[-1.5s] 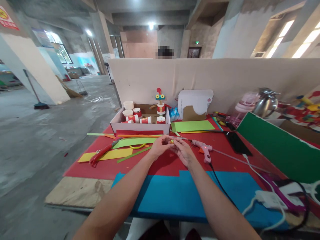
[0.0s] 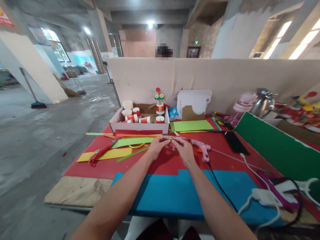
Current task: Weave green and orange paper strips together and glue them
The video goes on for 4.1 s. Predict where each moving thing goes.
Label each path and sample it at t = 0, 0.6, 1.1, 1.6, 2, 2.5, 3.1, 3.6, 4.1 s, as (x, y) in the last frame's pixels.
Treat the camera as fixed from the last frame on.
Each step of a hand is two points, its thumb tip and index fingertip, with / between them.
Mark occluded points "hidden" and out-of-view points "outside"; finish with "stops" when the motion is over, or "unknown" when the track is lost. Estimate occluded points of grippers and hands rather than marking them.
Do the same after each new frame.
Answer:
pink hot glue gun: (202, 148) (203, 148) (211, 144) (195, 145) (193, 144) stops
right hand: (174, 140)/(173, 138) (202, 153)/(206, 156) (210, 145)/(208, 149) (193, 145)/(191, 150) (191, 145)/(188, 151) stops

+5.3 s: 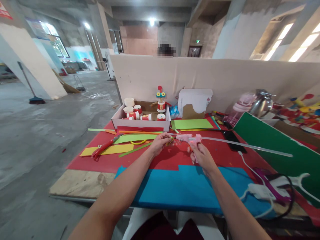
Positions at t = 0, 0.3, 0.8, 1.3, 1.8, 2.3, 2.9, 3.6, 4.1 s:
pink hot glue gun: (193, 141) (193, 141) (200, 142) (200, 145) (201, 149) stops
left hand: (173, 139)/(170, 138) (173, 139)/(170, 138) (171, 138)/(170, 136) (171, 137)/(169, 135) (172, 138)/(171, 136) (172, 138)/(173, 131) (171, 140)/(177, 135) stops

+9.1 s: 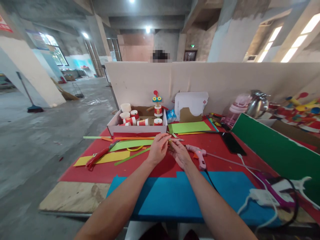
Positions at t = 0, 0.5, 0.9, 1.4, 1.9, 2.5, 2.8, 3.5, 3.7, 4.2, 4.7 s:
left hand: (166, 141)/(172, 137) (163, 135)/(161, 144) (170, 141)/(169, 139) (169, 141)/(170, 142) (171, 145)/(173, 149) (170, 143)/(170, 144) (169, 143)/(171, 144) (166, 140)/(165, 139) (165, 139)/(164, 143) (166, 138)/(167, 142) (170, 143)/(167, 145)
right hand: (170, 142)/(170, 140) (172, 141)/(172, 140) (173, 140)/(172, 141) (172, 140)/(171, 142) (173, 140)/(172, 138) (175, 137)/(169, 141) (173, 139)/(169, 144) (171, 144)/(171, 141) (171, 144)/(173, 142) stops

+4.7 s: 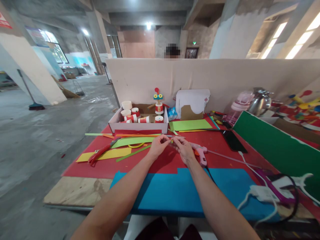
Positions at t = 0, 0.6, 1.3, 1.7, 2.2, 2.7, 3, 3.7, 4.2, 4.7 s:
woven green and orange paper strip: (171, 141) (171, 142) (169, 143) (172, 146) (171, 148) (178, 144) (177, 154) (179, 150) (169, 140) (169, 141)
left hand: (171, 141)/(169, 142) (171, 141)/(170, 142) (169, 140)/(166, 144) (164, 137)/(163, 141) (161, 145)/(166, 145) (178, 132)/(177, 135) (176, 131)/(175, 132) (171, 150)/(171, 147) (167, 141)/(168, 140) (167, 141)/(166, 140)
right hand: (173, 139)/(173, 140) (169, 142)/(170, 140) (169, 143)/(170, 140) (171, 141)/(171, 139) (169, 143)/(170, 143) (184, 134)/(177, 141) (186, 135)/(175, 141) (193, 134)/(181, 137) (176, 137)/(174, 135) (175, 138)/(174, 137)

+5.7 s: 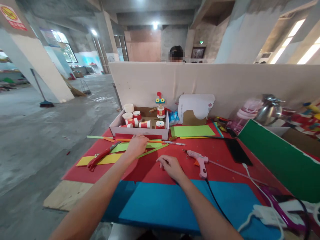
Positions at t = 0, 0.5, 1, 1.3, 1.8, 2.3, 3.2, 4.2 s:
left hand: (146, 141)/(149, 141) (170, 140)/(171, 141) (176, 130)/(177, 132) (176, 138)/(175, 140) (175, 133)/(175, 134) (176, 137)/(175, 139) (156, 154)/(156, 157) (143, 142)/(145, 141)
right hand: (158, 158)/(158, 166) (166, 152)/(164, 155) (164, 154)/(162, 157) stops

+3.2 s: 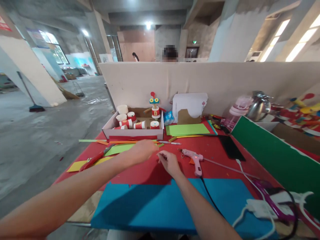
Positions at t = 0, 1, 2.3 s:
white pen: (170, 143) (170, 143) (144, 134)
left hand: (151, 154)/(151, 157) (137, 143)/(140, 142) (142, 132)/(141, 131)

